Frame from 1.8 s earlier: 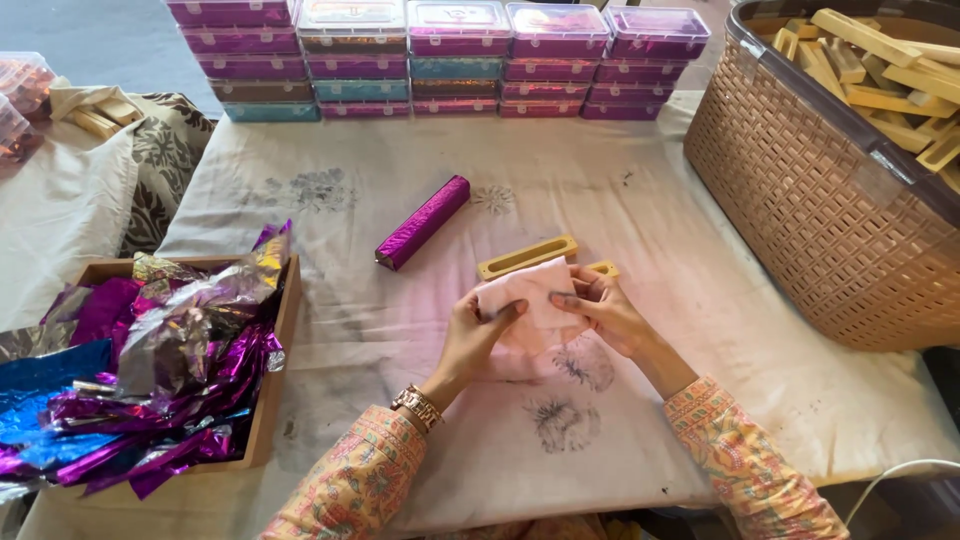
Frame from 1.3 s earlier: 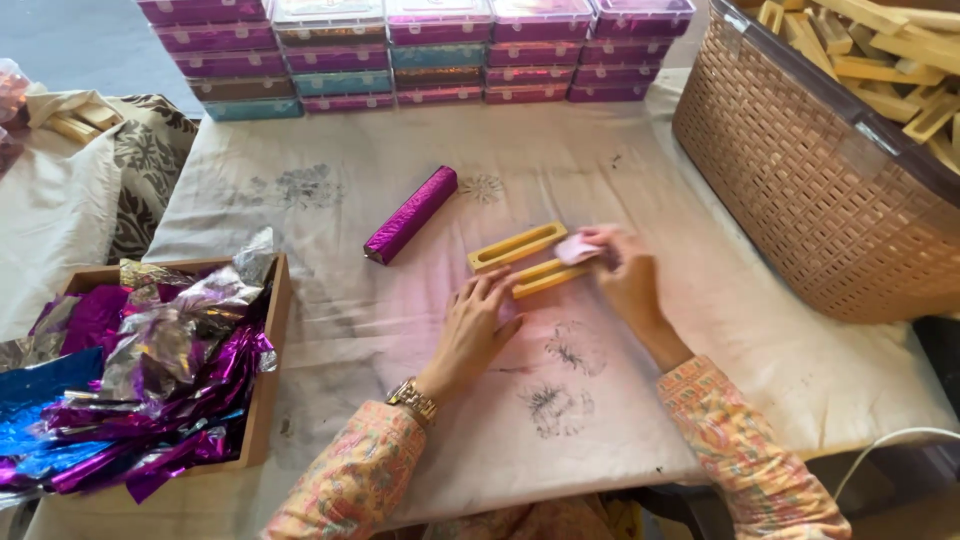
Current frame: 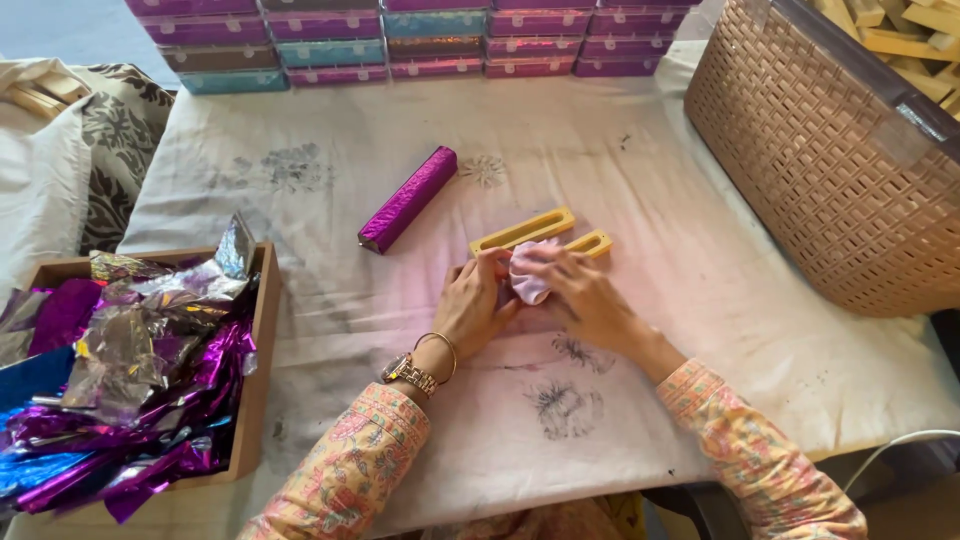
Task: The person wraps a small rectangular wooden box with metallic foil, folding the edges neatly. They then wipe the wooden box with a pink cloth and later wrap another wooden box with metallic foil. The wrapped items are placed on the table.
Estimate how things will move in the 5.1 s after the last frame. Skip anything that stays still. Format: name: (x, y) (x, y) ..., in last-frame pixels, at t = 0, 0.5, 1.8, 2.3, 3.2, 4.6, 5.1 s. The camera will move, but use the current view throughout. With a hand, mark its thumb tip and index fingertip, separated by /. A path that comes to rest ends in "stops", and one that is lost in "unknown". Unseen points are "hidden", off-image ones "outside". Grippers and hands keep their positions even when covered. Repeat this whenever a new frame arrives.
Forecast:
pink cloth: (531, 272) (530, 275) (579, 227) (592, 228) (570, 250) (533, 277) (524, 278)
right hand: (544, 296)/(523, 258) (537, 298)/(523, 259) (575, 272)/(557, 241) (589, 263)/(577, 239) (567, 278)/(549, 250) (546, 310)/(524, 286) (547, 296)/(521, 270)

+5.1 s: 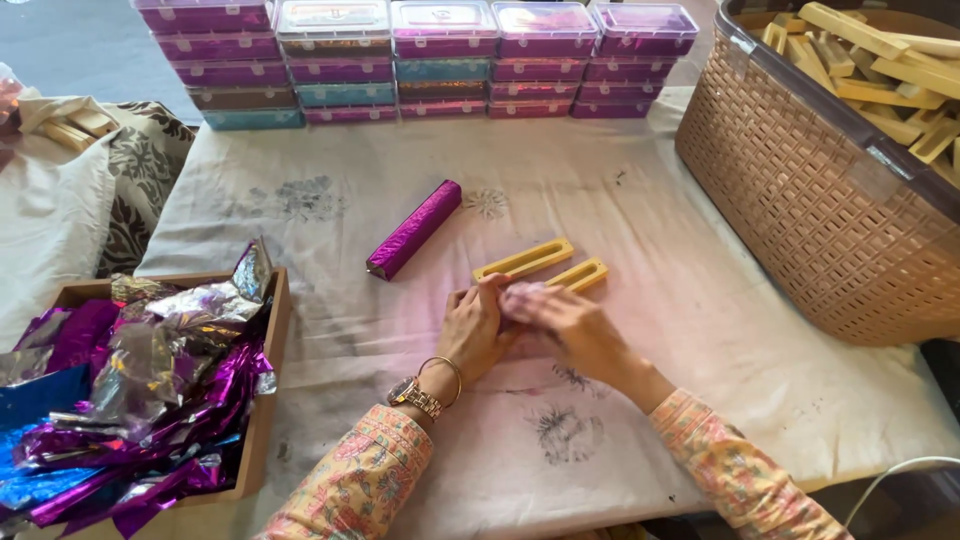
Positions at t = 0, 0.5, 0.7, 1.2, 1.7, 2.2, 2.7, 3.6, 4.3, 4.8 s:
pink cloth: (521, 300) (536, 286) (547, 282) (545, 280) (521, 293) (517, 297) (528, 296) (571, 257) (528, 292) (542, 280)
right hand: (543, 317)/(518, 292) (545, 317)/(525, 289) (555, 310)/(539, 297) (555, 311)/(539, 296) (536, 319)/(515, 296) (540, 326)/(512, 303) (546, 318)/(525, 303) (572, 295)/(548, 264) (548, 318)/(523, 292) (561, 311)/(542, 283)

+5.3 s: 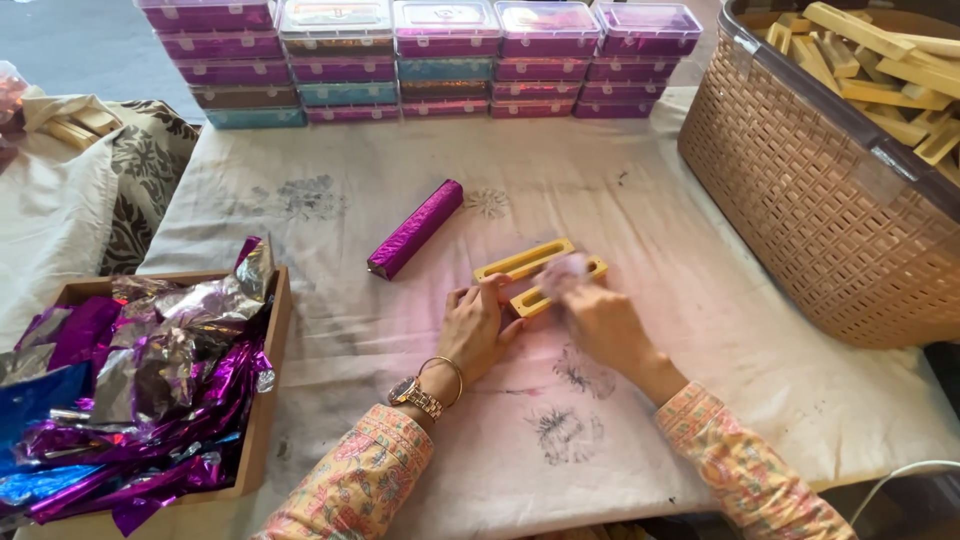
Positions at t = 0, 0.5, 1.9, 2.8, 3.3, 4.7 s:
pink cloth: (562, 274) (573, 269) (557, 282) (538, 283) (554, 281) (544, 289)
right hand: (570, 303)/(549, 277) (577, 302)/(563, 277) (566, 303)/(547, 261) (563, 318)/(526, 287) (570, 311)/(551, 287) (554, 318)/(538, 296)

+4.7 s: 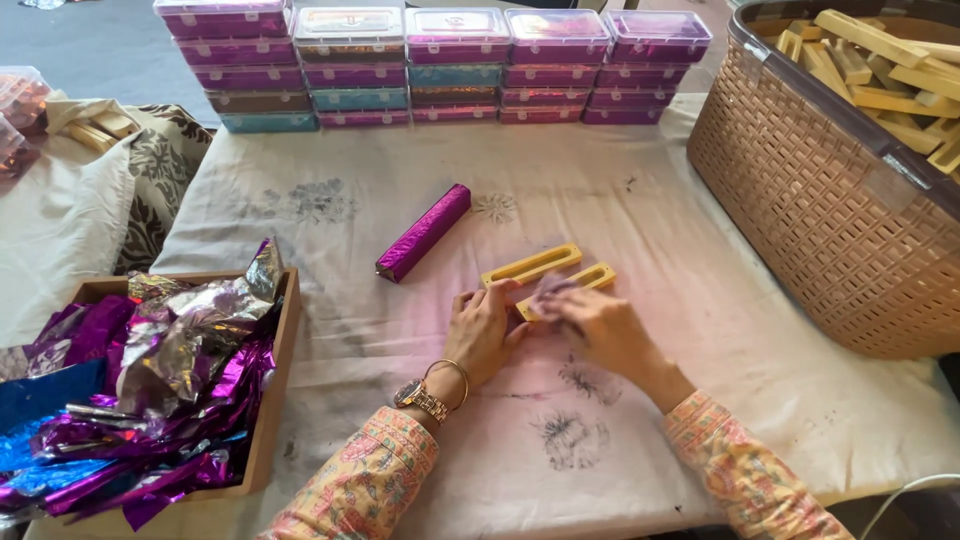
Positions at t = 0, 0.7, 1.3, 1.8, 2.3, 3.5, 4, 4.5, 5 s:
pink cloth: (552, 294) (538, 298) (545, 289) (533, 300) (562, 286) (556, 289) (533, 301) (567, 283) (598, 263)
right hand: (561, 323)/(545, 301) (558, 326)/(537, 299) (561, 321)/(544, 291) (554, 327)/(535, 303) (570, 315)/(551, 292) (567, 317)/(546, 291) (553, 325)/(528, 300) (582, 309)/(562, 281) (602, 294)/(584, 265)

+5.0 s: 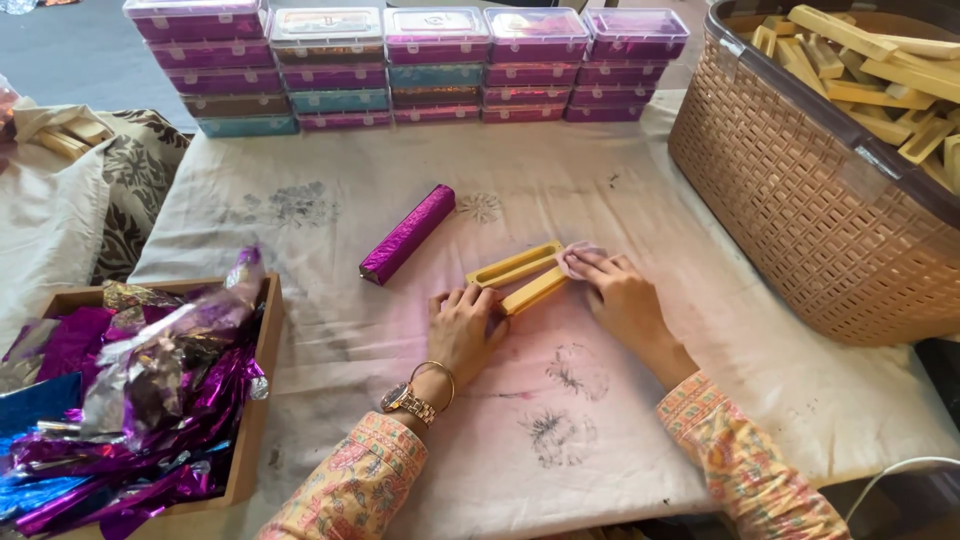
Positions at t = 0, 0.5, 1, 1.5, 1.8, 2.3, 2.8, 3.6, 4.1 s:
pink cloth: (579, 260) (558, 273) (530, 288) (523, 293) (581, 256) (578, 261) (543, 280) (585, 255) (570, 270)
right hand: (584, 290)/(565, 262) (566, 303)/(539, 278) (548, 312)/(521, 290) (542, 317)/(514, 295) (587, 287)/(565, 263) (582, 290)/(563, 267) (559, 302)/(534, 284) (594, 279)/(577, 255) (579, 299)/(559, 280)

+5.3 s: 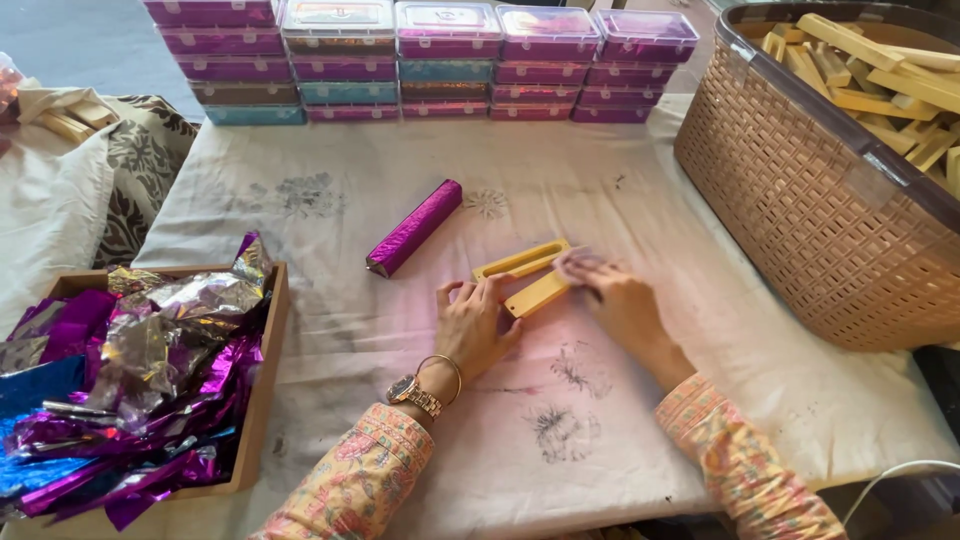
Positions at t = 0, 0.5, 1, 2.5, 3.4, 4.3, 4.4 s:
pink cloth: (574, 266) (543, 285) (522, 304) (581, 258) (526, 297) (578, 261) (572, 263)
left hand: (519, 321)/(508, 276) (517, 324)/(508, 278) (518, 326)/(510, 279) (527, 319)/(507, 296) (516, 321)/(514, 285) stops
right hand: (581, 294)/(563, 272) (555, 308)/(534, 289) (543, 324)/(518, 301) (588, 281)/(571, 259) (547, 320)/(523, 297) (582, 286)/(562, 263) (577, 290)/(559, 267)

